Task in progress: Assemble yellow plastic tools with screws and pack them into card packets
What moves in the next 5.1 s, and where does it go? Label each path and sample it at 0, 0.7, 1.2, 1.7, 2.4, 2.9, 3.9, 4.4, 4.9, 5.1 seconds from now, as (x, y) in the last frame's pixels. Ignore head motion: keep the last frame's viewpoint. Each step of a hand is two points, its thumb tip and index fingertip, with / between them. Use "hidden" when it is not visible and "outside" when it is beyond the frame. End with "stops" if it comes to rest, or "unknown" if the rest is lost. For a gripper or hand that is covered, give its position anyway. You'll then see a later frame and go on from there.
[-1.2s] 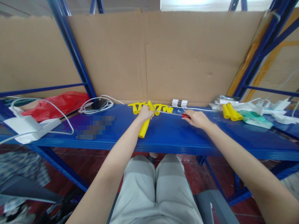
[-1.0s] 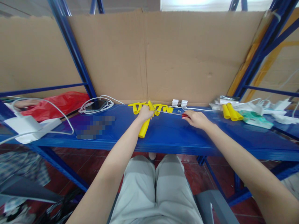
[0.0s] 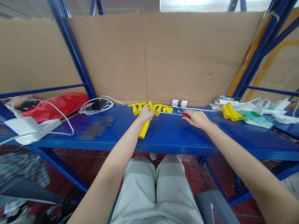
yellow plastic T-shaped tool: (146, 123) (146, 123) (146, 123) (147, 123) (147, 123) (149, 122) (154, 119) stops
red-handled screwdriver: (183, 115) (183, 115) (182, 116) (186, 117) (189, 117) (185, 116) stops
right hand: (184, 117)/(184, 115) (183, 116)/(183, 115) (183, 117)/(183, 117) (186, 117)/(187, 119) (189, 117)/(188, 115) (194, 117)/(194, 113) (185, 112)/(179, 111) (184, 112)/(180, 112) (181, 113)/(180, 113) (181, 113)/(180, 114)

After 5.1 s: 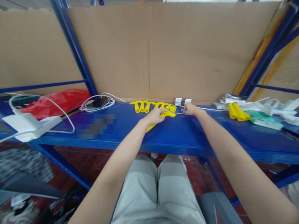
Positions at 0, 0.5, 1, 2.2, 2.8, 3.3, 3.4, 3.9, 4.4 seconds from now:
right hand: (184, 112)/(183, 112) (186, 113)/(184, 114) (177, 111)/(175, 112) (172, 116)/(171, 116) stops

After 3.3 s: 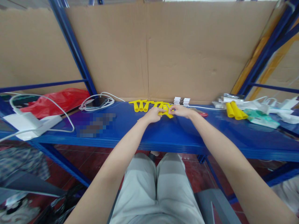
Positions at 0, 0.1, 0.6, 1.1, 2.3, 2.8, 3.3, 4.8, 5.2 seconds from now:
yellow plastic T-shaped tool: (161, 114) (161, 115) (161, 114) (161, 115) (164, 112) (164, 110) (156, 104) (157, 115) (160, 118)
left hand: (160, 115)/(166, 111) (160, 115)/(165, 111) (160, 115)/(165, 111) (160, 116)/(166, 111) (162, 116)/(170, 111) (162, 113)/(169, 109) (157, 107)/(161, 98) (164, 108)/(164, 97) (168, 113)/(169, 103)
right hand: (170, 113)/(169, 115) (170, 113)/(169, 114) (170, 113)/(170, 113) (169, 114)/(169, 115) (171, 114)/(168, 109) (170, 111)/(169, 108) (176, 102)/(177, 100) (190, 110)/(189, 110) (189, 111)/(189, 111)

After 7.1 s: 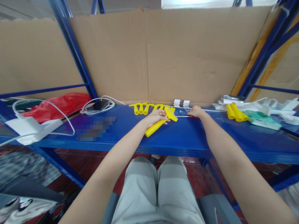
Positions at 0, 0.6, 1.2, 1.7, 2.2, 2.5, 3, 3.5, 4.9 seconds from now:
right hand: (188, 114)/(189, 115) (176, 103)/(176, 104) (168, 108)/(168, 109) (168, 111)/(168, 112) (166, 112)/(166, 113) stops

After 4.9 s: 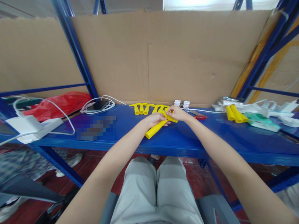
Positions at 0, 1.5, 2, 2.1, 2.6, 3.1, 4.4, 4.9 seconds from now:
yellow plastic T-shaped tool: (160, 124) (159, 123) (154, 120) (154, 120) (154, 120) (154, 121) (156, 122) (155, 123)
red-handled screwdriver: (196, 117) (196, 117) (196, 117) (194, 117) (190, 118) (194, 109) (187, 106) (187, 104)
left hand: (166, 120)/(168, 115) (167, 116)/(166, 111) (159, 110)/(158, 107) (159, 110)/(159, 107) (159, 110)/(159, 108) (158, 112)/(159, 108) (161, 114)/(162, 109) (161, 114)/(159, 109)
right hand: (167, 113)/(167, 115) (166, 108)/(166, 108) (190, 117)/(191, 117) unknown

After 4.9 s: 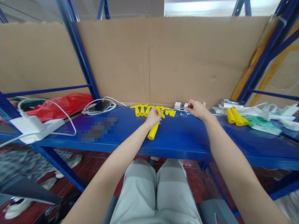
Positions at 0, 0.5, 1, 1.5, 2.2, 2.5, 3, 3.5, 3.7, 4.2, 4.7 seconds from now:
yellow plastic T-shaped tool: (156, 125) (153, 125) (151, 125) stops
red-handled screwdriver: (188, 107) (186, 111) (186, 114) (186, 113) (185, 114) (186, 114) (187, 115) (188, 117) (187, 116) (185, 114) (184, 115)
left hand: (162, 116)/(160, 111) (158, 116)/(157, 111) (155, 115)/(156, 112) (154, 117)/(155, 112) stops
right hand: (186, 109)/(188, 108) (182, 112)/(186, 114) (185, 119)/(188, 114) (183, 117)/(187, 117) (183, 117)/(188, 117) (183, 119)/(189, 115) (184, 119)/(189, 121) (183, 122)/(191, 118) (183, 119)/(190, 120) (184, 116)/(188, 116) (184, 117)/(187, 116)

